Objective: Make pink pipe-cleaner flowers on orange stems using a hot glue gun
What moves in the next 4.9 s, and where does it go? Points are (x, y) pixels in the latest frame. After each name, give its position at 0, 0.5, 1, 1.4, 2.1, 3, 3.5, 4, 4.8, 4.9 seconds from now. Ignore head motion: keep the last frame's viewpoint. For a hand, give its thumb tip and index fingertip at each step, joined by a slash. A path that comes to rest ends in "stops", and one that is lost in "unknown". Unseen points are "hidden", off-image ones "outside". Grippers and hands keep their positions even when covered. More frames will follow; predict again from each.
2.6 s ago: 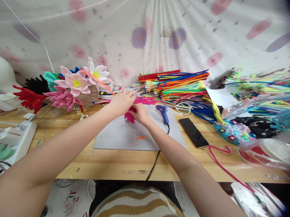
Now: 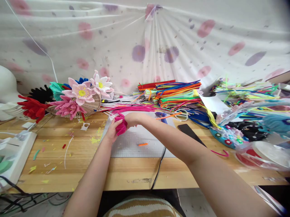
pink pipe-cleaner flower with orange stem: (121, 124) (119, 116) (109, 122) (108, 121) (114, 119) (126, 115) (131, 116) (131, 115) (134, 117) (134, 117)
left hand: (123, 120)/(122, 116) (111, 124)/(111, 123) (112, 121)/(116, 122) (109, 122)/(113, 122) (115, 121)/(119, 120) (126, 119)/(125, 118) (126, 127)/(126, 129) (125, 125)/(125, 125) stops
right hand: (127, 130)/(129, 128) (120, 124)/(120, 123) (117, 130)/(118, 125) (117, 135)/(116, 136) (121, 130)/(122, 132) (124, 125)/(121, 122) (126, 115)/(127, 116) (124, 115)/(128, 118) (126, 117)/(131, 120) (127, 115)/(131, 119)

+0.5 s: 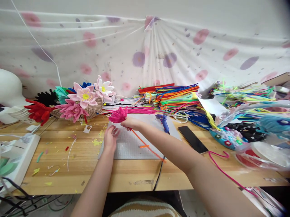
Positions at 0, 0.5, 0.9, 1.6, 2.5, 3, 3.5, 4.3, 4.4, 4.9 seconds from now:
pink pipe-cleaner flower with orange stem: (121, 118) (111, 124) (110, 124) (116, 122) (128, 117) (133, 119) stops
left hand: (113, 126)/(113, 125) (115, 123)/(118, 124) (111, 124)/(115, 124) (117, 123)/(121, 122) (127, 122)/(126, 121) (127, 130)/(127, 131) (126, 128)/(127, 127) (127, 128)/(128, 128) (127, 128)/(128, 128) (128, 124)/(130, 130)
right hand: (122, 126)/(122, 125) (119, 132)/(120, 127) (119, 137)/(119, 138) (123, 132)/(124, 134) (126, 127)/(123, 125) (128, 118)/(128, 119) (125, 118)/(130, 120) (128, 119)/(132, 122) (128, 118)/(132, 121) (127, 116)/(127, 122)

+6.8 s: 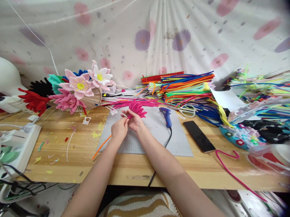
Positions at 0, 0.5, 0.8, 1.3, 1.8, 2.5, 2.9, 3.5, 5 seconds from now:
pink pipe-cleaner flower with orange stem: (135, 112) (135, 112) (135, 112) (137, 111) (138, 110) (138, 110) (137, 110) (133, 109) (120, 109)
left hand: (127, 120)/(128, 119) (127, 121)/(128, 121) (126, 120)/(127, 120) (128, 119)/(129, 118) (130, 119)/(131, 119) (133, 118)/(134, 122) (133, 118)/(133, 122) (131, 117)/(131, 121) (127, 111)/(127, 112)

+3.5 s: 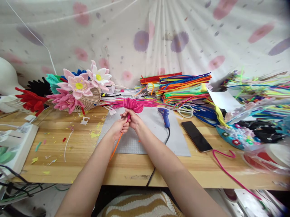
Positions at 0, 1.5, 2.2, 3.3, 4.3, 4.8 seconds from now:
pink pipe-cleaner flower with orange stem: (132, 109) (119, 109) (129, 103) (123, 110) (111, 111) (110, 111)
short orange pipe-cleaner offcut: hidden (143, 141) (143, 141) (143, 141) (141, 124) (139, 119)
left hand: (130, 117)/(130, 121) (126, 112)/(126, 112) (127, 111)/(125, 112) (116, 114)/(118, 116) (113, 114)/(115, 114) (113, 115)/(114, 115)
right hand: (125, 108)/(127, 113) (128, 118)/(127, 122) (137, 118)/(136, 120) (140, 118)/(137, 119) (140, 126)/(139, 123) (134, 104)/(132, 102)

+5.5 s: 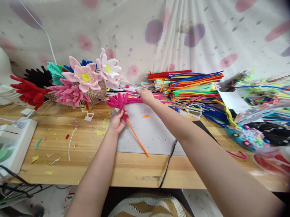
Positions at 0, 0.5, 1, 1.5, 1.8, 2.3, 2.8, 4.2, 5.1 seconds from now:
pink pipe-cleaner flower with orange stem: (120, 105) (119, 106) (119, 108) (117, 105) (113, 104) (110, 106) (108, 106) (110, 105) (115, 109)
pink pipe cleaner: (144, 94) (145, 92) (148, 132) (157, 117) (143, 102) (142, 104) (142, 106) (142, 106) hidden
medium orange pipe-cleaner piece: hidden hidden hidden hidden hidden hidden (132, 91) (138, 108) (138, 108)
long orange pipe cleaner: hidden hidden hidden hidden hidden hidden hidden (164, 82) (128, 121)
left hand: (124, 111)/(125, 107) (123, 111)/(124, 109) (124, 112)/(126, 110) (122, 109)/(122, 107) (119, 109)/(119, 106) (115, 109)/(116, 106) (115, 109)/(116, 107) (118, 108)/(118, 106) (121, 112)/(123, 111)
right hand: (141, 94)/(136, 90) (145, 93)/(144, 93) (141, 128)/(141, 132) (142, 105)/(142, 106) (135, 99)/(134, 98) (131, 95)/(131, 95) (138, 96)/(139, 98) (168, 85)/(168, 81) (145, 128)/(145, 129)

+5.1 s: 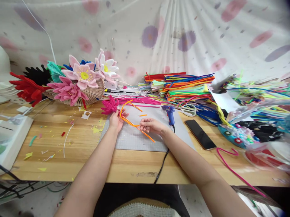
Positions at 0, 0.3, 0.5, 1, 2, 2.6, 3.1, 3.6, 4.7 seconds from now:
pink pipe-cleaner flower with orange stem: (112, 107) (109, 107) (108, 107) (111, 106) (109, 107) (108, 108) (98, 108) (93, 108) (113, 108)
long orange pipe cleaner: (125, 119) (130, 125) (130, 125) (134, 124) (134, 123) (134, 121) (132, 122) (129, 121) (139, 123)
left hand: (118, 110)/(120, 109) (115, 110)/(115, 110) (115, 110)/(115, 110) (119, 108)/(119, 109) (119, 108)/(120, 108) (118, 110)/(120, 110) (106, 109)/(110, 106) (101, 108)/(104, 106) (122, 111)/(124, 112)
right hand: (141, 125)/(141, 126) (150, 137)/(153, 138) (153, 141)/(154, 141) (124, 121)/(125, 120) (135, 125)/(134, 125) (135, 124)/(135, 123) (135, 124)/(135, 124) (137, 124)/(137, 125) (149, 129)/(146, 127)

